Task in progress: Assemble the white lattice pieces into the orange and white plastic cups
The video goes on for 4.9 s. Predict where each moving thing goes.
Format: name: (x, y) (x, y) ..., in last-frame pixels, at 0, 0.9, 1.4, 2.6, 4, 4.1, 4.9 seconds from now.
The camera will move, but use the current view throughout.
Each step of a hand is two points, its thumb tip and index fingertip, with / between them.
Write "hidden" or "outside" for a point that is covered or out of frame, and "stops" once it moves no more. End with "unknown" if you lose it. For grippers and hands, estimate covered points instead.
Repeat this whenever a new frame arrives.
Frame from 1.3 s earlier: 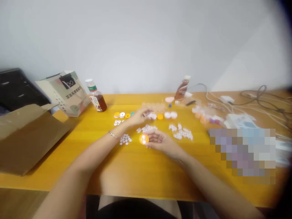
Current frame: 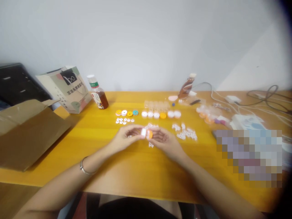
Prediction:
round white plastic cap: (144, 133) (144, 139) (144, 140) (141, 152) (143, 154) stops
white lattice piece: (151, 145) (151, 145) (151, 145) (151, 145) hidden hidden (143, 134)
small white lattice connector: hidden hidden hidden hidden (161, 129) (159, 128) (147, 134)
left hand: (143, 137)/(145, 128) (145, 145)/(147, 137) (146, 145)/(145, 140) (140, 155)/(141, 152) (148, 144)/(148, 144) (147, 143)/(149, 142) (142, 135)/(144, 132)
right hand: (149, 139)/(148, 131) (147, 144)/(146, 136) (147, 143)/(145, 137) (176, 128)/(177, 126) (164, 130)/(162, 130) (159, 129)/(159, 128) (149, 135)/(151, 133)

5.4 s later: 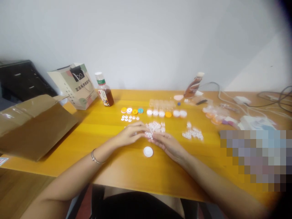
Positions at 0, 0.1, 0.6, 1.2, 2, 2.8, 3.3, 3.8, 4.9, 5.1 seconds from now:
white lattice piece: (148, 135) (148, 136) (149, 138) (152, 132) (156, 131) (155, 127) (155, 127) (153, 129) stops
small white lattice connector: (151, 136) (151, 136) (150, 138) (153, 133) (157, 132) hidden hidden hidden hidden hidden
left hand: (146, 135)/(151, 132) (146, 136)/(152, 133) (146, 136)/(155, 134) (152, 131)/(152, 131) (155, 130)/(159, 127) (148, 132)/(149, 133) (149, 126)/(149, 121) (151, 129)/(153, 126) (154, 130)/(152, 128) (154, 130)/(152, 129)
right hand: (153, 134)/(150, 135) (153, 134)/(150, 135) (152, 138)/(150, 138) (155, 133)/(152, 133) (158, 131)/(156, 126) (157, 132)/(159, 127) (157, 132)/(158, 126) (155, 134)/(156, 128) (155, 132)/(155, 131) (155, 132)/(155, 131)

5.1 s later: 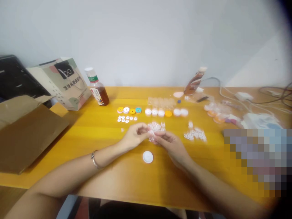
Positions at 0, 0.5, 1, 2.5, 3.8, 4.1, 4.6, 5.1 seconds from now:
round white plastic cap: (148, 157) (148, 156) (147, 156) (150, 142) (151, 141) (152, 140) (152, 142) (151, 144)
white lattice piece: (151, 134) (146, 148) (147, 152) (150, 138) (151, 137) (152, 136) (152, 139) (151, 139)
white lattice piece: (151, 133) (146, 148) (146, 152) (150, 138) hidden hidden hidden hidden
clear plastic cup: hidden hidden hidden (147, 120) (150, 131) (151, 133) (152, 136) (151, 137)
left hand: (154, 134)/(152, 132) (147, 151)/(147, 147) (147, 154)/(148, 154) (149, 127)/(151, 122) (153, 135)/(155, 129) (152, 137)/(154, 130) (152, 138)/(155, 131) (151, 139)/(155, 134)
right hand: (155, 136)/(155, 134) (149, 162)/(152, 155) (150, 159)/(149, 153) (150, 146)/(151, 139) (151, 145)/(148, 140) (151, 144)/(149, 141) (152, 147)/(149, 143) (151, 148)/(149, 147)

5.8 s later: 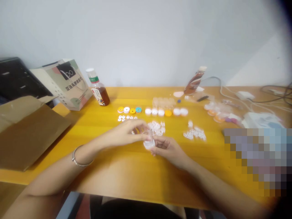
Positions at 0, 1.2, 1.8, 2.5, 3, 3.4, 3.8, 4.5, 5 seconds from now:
round white plastic cap: (149, 145) (151, 145) (150, 145) (150, 144) (150, 141) (151, 143) (152, 140) (154, 137) (155, 141)
white lattice piece: (149, 141) (151, 139) (149, 140) (149, 139) (150, 137) (150, 138) (151, 135) stops
clear plastic cup: (148, 137) (150, 138) (149, 139) (148, 137) (149, 134) (150, 136) (151, 133) stops
left hand: (148, 137)/(152, 129) (147, 142)/(159, 131) (148, 142)/(162, 137) (147, 138)/(154, 126) (147, 135)/(154, 126) (148, 137)/(154, 130) (147, 136)/(155, 123) (153, 131)/(154, 129) (156, 141)/(157, 139)
right hand: (150, 149)/(147, 146) (152, 148)/(150, 147) (150, 149)/(149, 148) (150, 147)/(149, 147) (151, 145)/(149, 144) (151, 146)/(150, 145) (151, 143)/(150, 142) (154, 140)/(151, 144) (159, 141)/(152, 147)

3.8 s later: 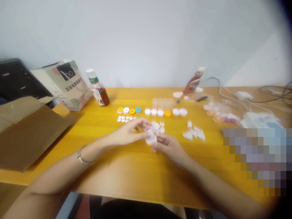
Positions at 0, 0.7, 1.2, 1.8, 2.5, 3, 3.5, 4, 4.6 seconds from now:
left hand: (146, 136)/(154, 123) (152, 131)/(153, 129) (155, 140)/(156, 139) (154, 138)/(157, 130) (166, 199)/(173, 164) (167, 199)/(173, 165) (166, 198)/(173, 165) (164, 194)/(169, 179) (119, 119)/(118, 118)
right hand: (150, 143)/(149, 142) (153, 139)/(150, 143) (158, 140)/(151, 146) (150, 141)/(148, 132) unknown

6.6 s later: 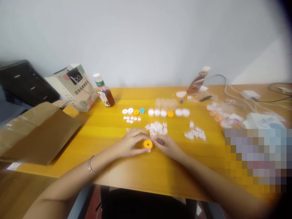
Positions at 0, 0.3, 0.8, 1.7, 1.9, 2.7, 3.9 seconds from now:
tiny white plastic plug: hidden hidden hidden hidden (131, 132) hidden (149, 148)
left hand: (148, 150)/(151, 140) (149, 155)/(152, 145) (145, 150)/(148, 139) (127, 131)/(128, 131) (131, 133)/(131, 134) (146, 150)/(149, 149) (142, 154)/(149, 149)
right hand: (153, 140)/(153, 144) (154, 141)/(154, 145) (154, 141)/(155, 145) (154, 140)/(157, 145) (154, 141)/(156, 146) (150, 153)/(148, 144) (150, 153)/(149, 149)

